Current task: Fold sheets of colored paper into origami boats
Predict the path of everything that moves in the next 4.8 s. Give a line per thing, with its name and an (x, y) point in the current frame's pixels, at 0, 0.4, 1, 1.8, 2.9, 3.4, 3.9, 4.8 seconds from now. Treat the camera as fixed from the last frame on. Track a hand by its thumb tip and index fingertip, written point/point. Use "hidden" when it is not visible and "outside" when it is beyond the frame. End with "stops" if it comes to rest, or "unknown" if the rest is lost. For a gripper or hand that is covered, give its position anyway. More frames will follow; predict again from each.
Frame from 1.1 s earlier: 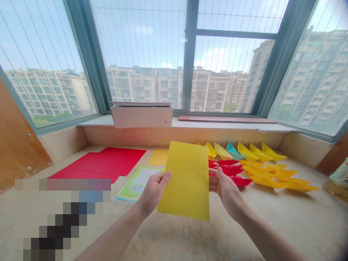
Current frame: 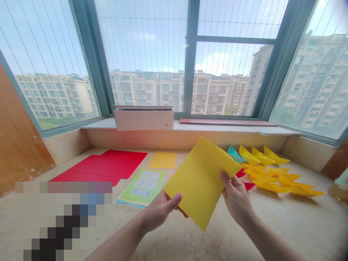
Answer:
yellow paper sheet: (202, 181) (198, 185) (186, 188) (193, 205) (190, 184) (185, 182) (186, 175) (190, 182)
left hand: (183, 194)/(192, 194) (174, 180)/(180, 178) (183, 187)/(189, 175) (189, 191)/(196, 188) (192, 196)/(194, 206) (191, 193)/(192, 201) (190, 197)/(185, 218) (191, 199)/(184, 221)
right hand: (222, 173)/(219, 166) (210, 184)/(206, 172) (210, 203)/(187, 190) (206, 186)/(196, 184) (208, 185)/(203, 201) (201, 189)/(199, 205) (204, 191)/(200, 218) (203, 191)/(198, 211)

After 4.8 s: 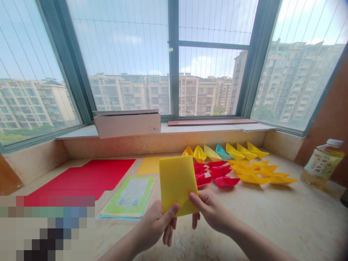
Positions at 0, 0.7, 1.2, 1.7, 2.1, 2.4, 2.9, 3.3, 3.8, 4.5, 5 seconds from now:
yellow paper sheet: (178, 186) (190, 207) (190, 211) (181, 190) (181, 187) (177, 186) (178, 186) (179, 187) (182, 185) (182, 184) (178, 185)
left hand: (179, 203)/(173, 227) (186, 225)/(174, 249) (184, 228)/(178, 248) (178, 208)/(173, 231) (177, 203)/(174, 226) (178, 205)/(173, 224) (175, 203)/(174, 222) (177, 206)/(175, 224) (179, 206)/(180, 224) (180, 207)/(176, 234) (182, 210)/(181, 240)
right hand: (190, 194)/(186, 215) (205, 178)/(190, 186) (210, 176)/(205, 195) (199, 189)/(197, 206) (195, 191)/(192, 213) (190, 199)/(185, 219) (193, 198)/(195, 222) (190, 201)/(198, 225) (190, 211)/(187, 222) (194, 198)/(194, 226) (197, 210)/(189, 229)

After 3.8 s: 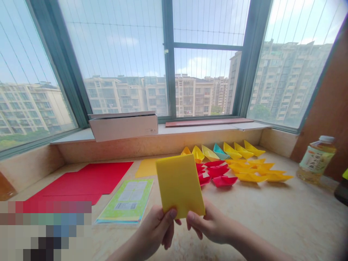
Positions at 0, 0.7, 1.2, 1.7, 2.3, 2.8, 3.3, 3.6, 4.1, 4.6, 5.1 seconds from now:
yellow paper sheet: (179, 186) (180, 185) (176, 187) (178, 191) (178, 191) (185, 179) (190, 222) (179, 196) (182, 200) (184, 210) (180, 241)
left hand: (176, 208)/(178, 226) (177, 209)/(174, 237) (179, 212)/(179, 242) (184, 219)/(180, 255) (186, 218)/(181, 257) (167, 191)/(169, 199) (185, 255)/(187, 196) (184, 222)/(170, 178) (155, 197)/(179, 188) (142, 184)/(169, 180) (169, 210)/(174, 226)
right hand: (187, 212)/(185, 224) (192, 199)/(192, 227) (194, 211)/(187, 231) (188, 210)/(189, 231) (191, 208)/(190, 236) (195, 182)/(193, 191) (192, 201)/(190, 209) (188, 215)/(179, 187) (194, 191)/(190, 183) (196, 193)/(191, 189) (194, 213)/(184, 203)

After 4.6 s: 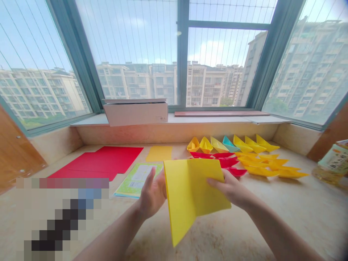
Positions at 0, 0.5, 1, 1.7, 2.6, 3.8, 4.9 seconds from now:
yellow paper sheet: (193, 192) (188, 217) (184, 222) (188, 229) (189, 228) (199, 206) (203, 228)
left hand: (154, 166)/(179, 165) (179, 191)/(183, 205) (176, 187)/(180, 201) (182, 185)/(186, 205) (186, 189)/(189, 205) (188, 183)/(192, 189) (188, 184)/(187, 194)
right hand: (206, 179)/(200, 175) (202, 196)/(193, 186) (198, 198)/(185, 190) (208, 203)/(186, 202) (207, 185)/(197, 187) (197, 181)/(209, 156) (194, 205)/(187, 197)

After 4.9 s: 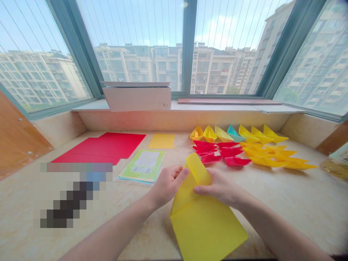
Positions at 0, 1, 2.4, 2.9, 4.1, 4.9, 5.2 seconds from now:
yellow paper sheet: (204, 212) (206, 187) (189, 160) (191, 160) (197, 159) (200, 162) (199, 163)
left hand: (190, 171)/(189, 180) (187, 170)/(193, 187) (187, 168)/(189, 163) (195, 174)/(199, 170) (193, 173)/(201, 173) (191, 171)/(198, 172) (194, 175)/(200, 179)
right hand: (196, 191)/(189, 183) (207, 167)/(202, 164) (203, 180)/(188, 178) (194, 177)/(197, 174) (200, 164)/(198, 160) (202, 164)/(201, 159) (203, 165)/(197, 161)

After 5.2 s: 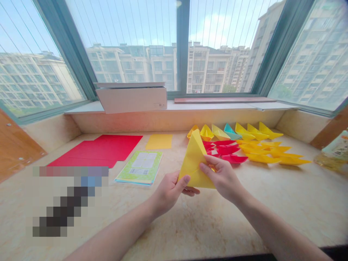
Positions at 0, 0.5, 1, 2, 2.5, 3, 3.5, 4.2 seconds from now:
yellow paper sheet: (196, 162) (197, 163) (196, 167) (196, 163) (197, 162) (196, 160) (197, 157) (188, 155)
left hand: (191, 175)/(197, 178) (195, 184)/(201, 185) (193, 196)/(198, 174) (186, 191)/(197, 174) (190, 187)/(184, 155) unknown
right hand: (200, 165)/(194, 160) (204, 161)/(195, 158) (200, 163)/(193, 159) (202, 163)/(195, 162) (205, 159)/(198, 155) (205, 159)/(198, 156) (204, 160)/(198, 161) (197, 168)/(198, 154)

